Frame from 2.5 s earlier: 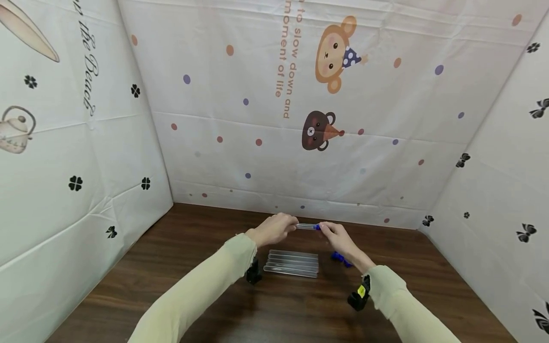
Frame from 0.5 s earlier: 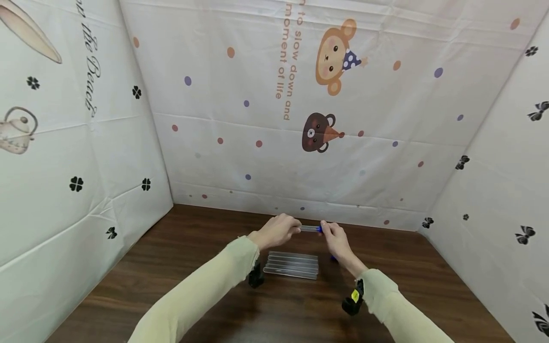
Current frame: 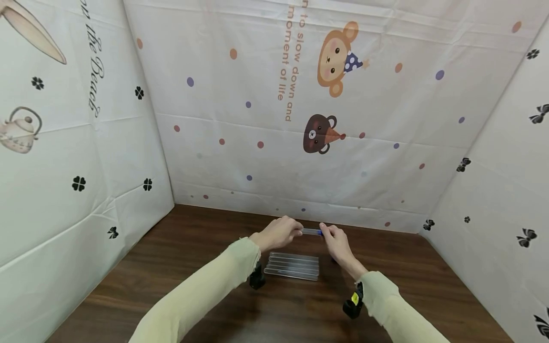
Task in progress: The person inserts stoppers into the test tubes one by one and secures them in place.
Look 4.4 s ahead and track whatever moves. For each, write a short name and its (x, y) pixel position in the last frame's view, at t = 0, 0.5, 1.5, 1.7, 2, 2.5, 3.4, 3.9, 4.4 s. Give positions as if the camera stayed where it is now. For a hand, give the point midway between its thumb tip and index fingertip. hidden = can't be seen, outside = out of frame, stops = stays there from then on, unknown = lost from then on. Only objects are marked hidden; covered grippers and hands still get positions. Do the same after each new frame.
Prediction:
clear test tube: (302, 231) (302, 231) (301, 230) (301, 230) (301, 231) (303, 231) (300, 228) (295, 227) (272, 223)
blue stopper: (321, 232) (321, 232) (319, 231) (318, 231) (319, 231) (320, 231) (317, 229) (312, 226) (287, 216)
left hand: (304, 237) (305, 237) (300, 237) (295, 239) (299, 238) (300, 237) (301, 234) (295, 233) (273, 229)

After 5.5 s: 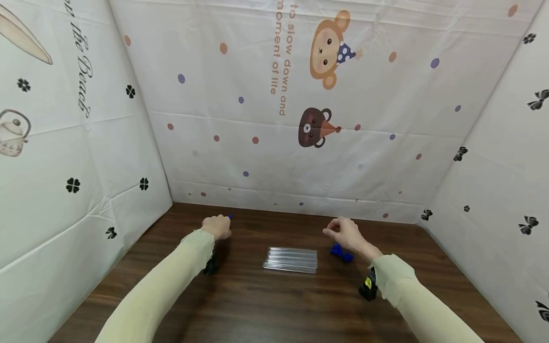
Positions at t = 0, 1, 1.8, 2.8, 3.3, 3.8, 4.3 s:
blue stopper: (230, 218) hidden hidden (222, 228) stops
clear test tube: (293, 250) (293, 250) (293, 250) (293, 250) (295, 250) (295, 248) (295, 231)
blue stopper: hidden hidden hidden (333, 251) (330, 248) (329, 239) hidden
left hand: (227, 233) (219, 237) (223, 232) (292, 250) (292, 253) (295, 250) (292, 235)
right hand: (328, 234) (318, 231) (336, 238) (337, 257) (334, 253) (331, 243) (329, 229)

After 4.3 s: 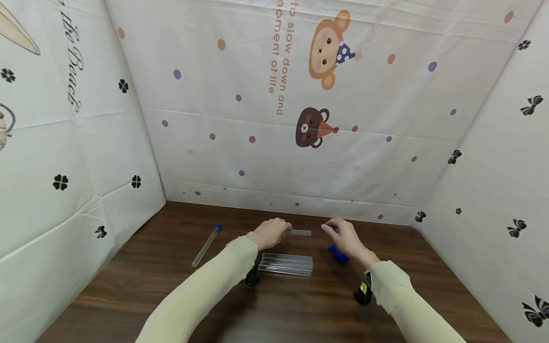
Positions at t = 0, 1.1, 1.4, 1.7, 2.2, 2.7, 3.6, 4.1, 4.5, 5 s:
right hand: (325, 230) (320, 230) (320, 231) (320, 230) (320, 230) (319, 231) stops

